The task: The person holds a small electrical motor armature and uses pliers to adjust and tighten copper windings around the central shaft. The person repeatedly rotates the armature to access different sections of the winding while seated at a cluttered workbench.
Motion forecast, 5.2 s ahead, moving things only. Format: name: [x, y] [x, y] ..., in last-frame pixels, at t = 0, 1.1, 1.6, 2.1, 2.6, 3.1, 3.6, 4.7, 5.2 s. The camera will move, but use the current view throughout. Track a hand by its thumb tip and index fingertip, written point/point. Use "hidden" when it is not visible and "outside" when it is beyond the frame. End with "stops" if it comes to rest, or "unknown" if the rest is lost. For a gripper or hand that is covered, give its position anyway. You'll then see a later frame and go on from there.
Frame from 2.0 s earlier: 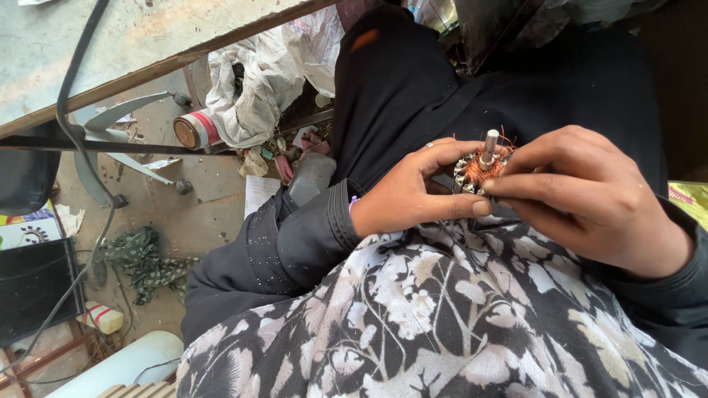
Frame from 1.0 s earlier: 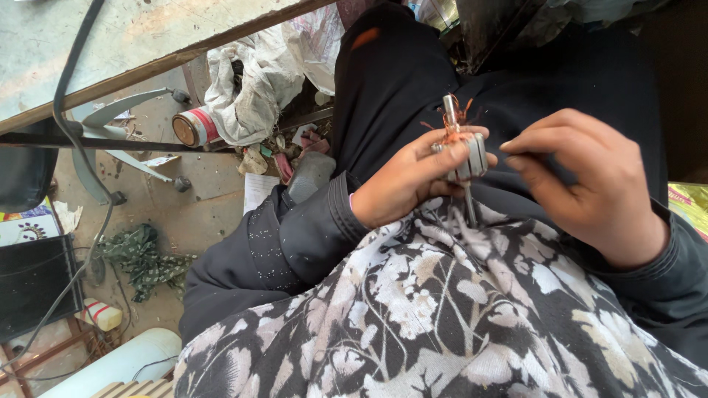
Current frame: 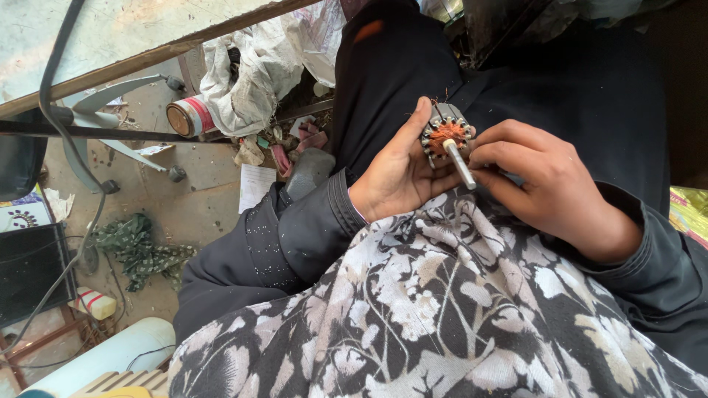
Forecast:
motor armature with copper windings: [447, 133] [450, 127] [461, 148] [459, 154] [463, 153] [472, 165] [481, 189] [469, 137] [475, 149]
left hand: [415, 101]/[473, 136] [438, 119]/[465, 117] [479, 193]/[482, 122] [484, 200]/[484, 126] [483, 196]/[474, 121] [470, 194]/[480, 133] [489, 241]/[494, 129] [465, 161]/[473, 101] [467, 158]/[484, 111]
right hand: [476, 176]/[474, 161] [503, 163]/[492, 155] [515, 150]/[512, 140] [525, 150]/[537, 140] [496, 166]/[507, 139] [476, 206]/[498, 119] [502, 218]/[494, 147] [496, 181]/[508, 167] [509, 164]/[523, 156]

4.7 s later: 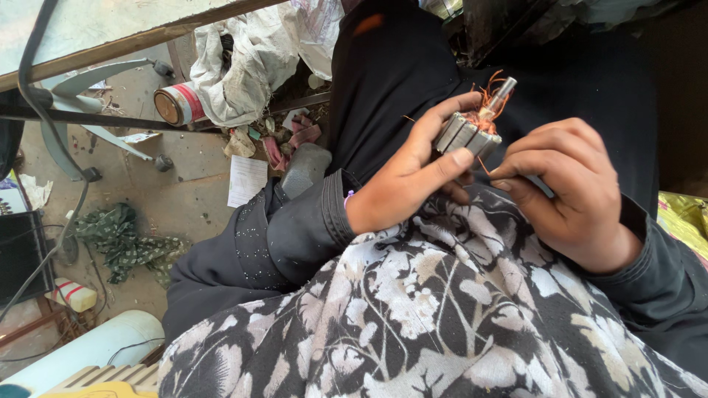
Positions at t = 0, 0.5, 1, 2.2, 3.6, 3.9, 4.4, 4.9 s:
motor armature with copper windings: [469, 135] [474, 147] [467, 169] [468, 175] [470, 189] [464, 186] [452, 172] [441, 177]
left hand: [465, 159]/[473, 99] [466, 155]/[484, 109] [485, 209]/[484, 142] [483, 219]/[489, 143] [489, 233]/[498, 159] [481, 232]/[487, 158] [473, 216]/[458, 137] [450, 210]/[456, 150]
right hand: [494, 180]/[507, 166] [508, 164]/[522, 155] [512, 163]/[533, 151] [517, 180]/[514, 175] [514, 171]/[511, 157] [525, 188]/[537, 146] [483, 185]/[494, 168] [503, 170]/[510, 153]

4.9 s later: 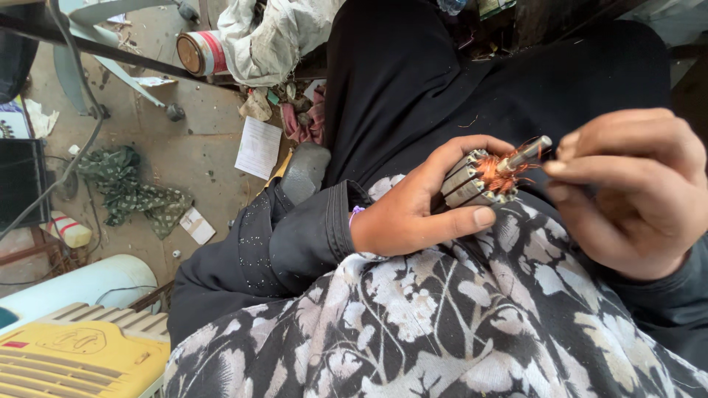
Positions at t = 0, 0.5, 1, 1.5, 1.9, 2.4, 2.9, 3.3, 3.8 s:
motor armature with copper windings: [479, 180] [480, 195] [483, 203] [480, 186] [485, 167] [459, 128] [457, 124] [461, 126] [454, 125]
left hand: [487, 219]/[499, 153] [492, 232]/[508, 173] [492, 239]/[508, 175] [495, 228]/[500, 154] [491, 213]/[492, 131] [441, 125]/[475, 111] [442, 116]/[484, 128] [450, 122]/[486, 135] [468, 152]/[450, 93]
right hand: [548, 182]/[564, 166] [511, 194]/[514, 178] [544, 204]/[539, 151] [528, 213]/[519, 196] [518, 200]/[525, 191] [512, 204]/[516, 190] [538, 169]/[540, 162] [529, 162]/[534, 155] [521, 196]/[529, 185]

